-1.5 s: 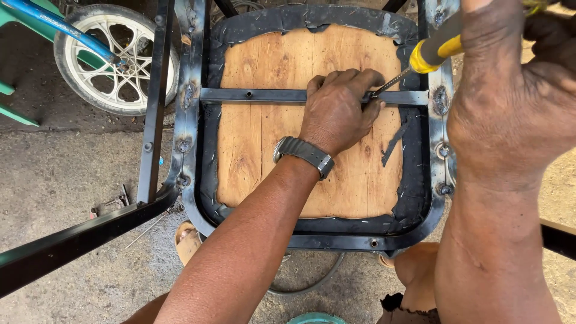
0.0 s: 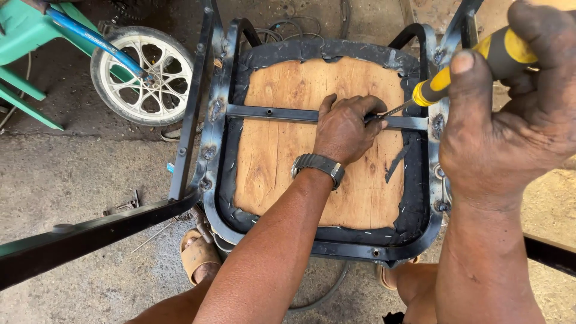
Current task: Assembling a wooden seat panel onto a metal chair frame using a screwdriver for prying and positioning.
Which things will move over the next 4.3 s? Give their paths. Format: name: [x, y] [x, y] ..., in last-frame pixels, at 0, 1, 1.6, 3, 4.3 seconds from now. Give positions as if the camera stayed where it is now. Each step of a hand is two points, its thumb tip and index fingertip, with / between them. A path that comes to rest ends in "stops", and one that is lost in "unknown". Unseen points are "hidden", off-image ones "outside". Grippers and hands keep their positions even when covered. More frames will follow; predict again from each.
yellow and black screwdriver: [443, 83] [459, 82] [500, 270] outside [338, 309]
left hand: [383, 123]/[382, 115] [382, 118]/[383, 114] [385, 119]/[387, 109] [383, 117]/[381, 117] [272, 271]/[273, 273]
right hand: [466, 51]/[519, 18] [511, 67]/[540, 1] outside/[569, 240] [367, 286]/[349, 269] [319, 264]/[320, 261]

